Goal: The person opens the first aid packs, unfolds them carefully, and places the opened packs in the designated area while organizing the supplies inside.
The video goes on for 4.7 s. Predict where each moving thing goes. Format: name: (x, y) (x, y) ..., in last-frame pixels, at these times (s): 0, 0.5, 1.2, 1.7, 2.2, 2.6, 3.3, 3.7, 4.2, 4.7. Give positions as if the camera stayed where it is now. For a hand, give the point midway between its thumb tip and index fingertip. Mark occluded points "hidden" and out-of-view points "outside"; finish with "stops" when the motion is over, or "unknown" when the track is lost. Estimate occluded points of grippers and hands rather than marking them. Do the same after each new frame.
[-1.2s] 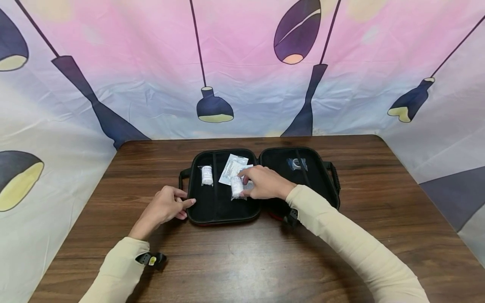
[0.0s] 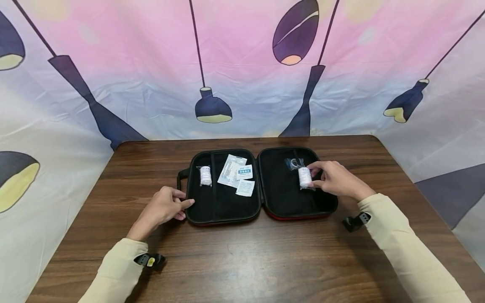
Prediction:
right hand: (303, 176) (311, 174) (304, 174) (304, 173) (301, 173) (298, 167) (250, 168) (222, 173) (200, 172) (196, 173)

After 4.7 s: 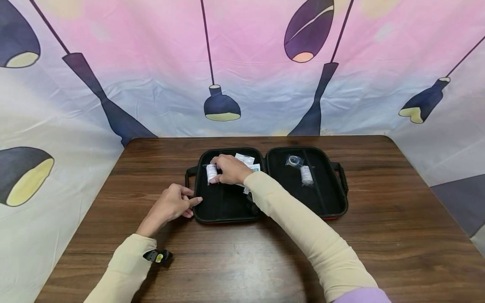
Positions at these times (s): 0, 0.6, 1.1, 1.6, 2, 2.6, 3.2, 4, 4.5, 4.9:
wrapped white bandage roll: (211, 173) (215, 170) (252, 175) (301, 181) (325, 185) (327, 190) (320, 191) (312, 190) stops
left hand: (190, 197) (191, 197) (191, 197) (190, 197) (191, 197) (191, 197) (190, 197) (191, 197) (189, 195) (198, 185)
right hand: (204, 172) (208, 170) (243, 175) (297, 181) (321, 185) (324, 188) (319, 190) (322, 188) (333, 182) (335, 183)

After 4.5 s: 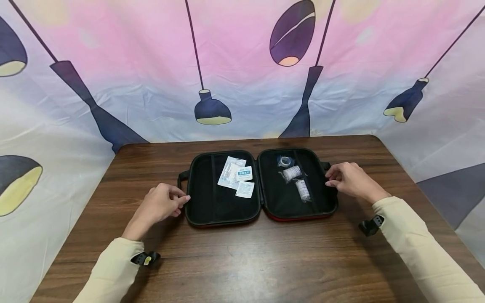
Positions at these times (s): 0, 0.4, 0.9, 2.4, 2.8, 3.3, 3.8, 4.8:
large flat white packet: (230, 172) (230, 172) (230, 172) (233, 168) (223, 168) (208, 168) (203, 172) (211, 176)
left hand: (181, 199) (189, 189) (203, 175) (215, 174) (204, 173) (189, 173) (185, 177) (197, 183)

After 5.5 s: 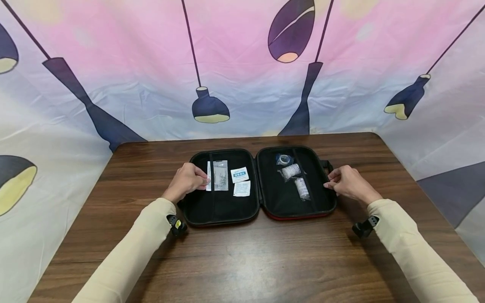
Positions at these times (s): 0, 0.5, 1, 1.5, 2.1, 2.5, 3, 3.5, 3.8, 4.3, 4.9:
small packet with blue label: (239, 174) (239, 174) (239, 174) (240, 175) (241, 175) (229, 172) (208, 181) (198, 191) (203, 194) (216, 196) (219, 199)
left hand: (201, 180) (202, 176) (216, 173) (225, 173) (225, 173) (214, 169) (191, 177) (180, 186) (187, 188) (200, 191) (200, 187)

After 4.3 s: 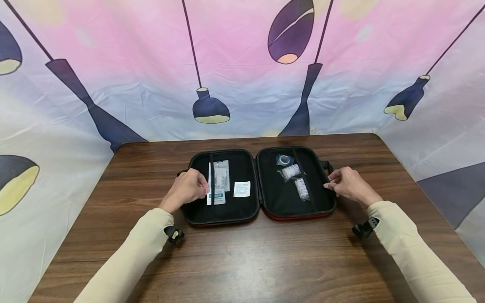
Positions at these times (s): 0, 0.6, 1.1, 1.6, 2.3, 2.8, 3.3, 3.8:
small white square packet: (242, 189) (242, 189) (242, 189) (242, 189) (240, 187) (216, 192) (201, 205) (210, 210)
left hand: (200, 191) (201, 187) (223, 183) (230, 185) (225, 182) (199, 186) (184, 198) (194, 204)

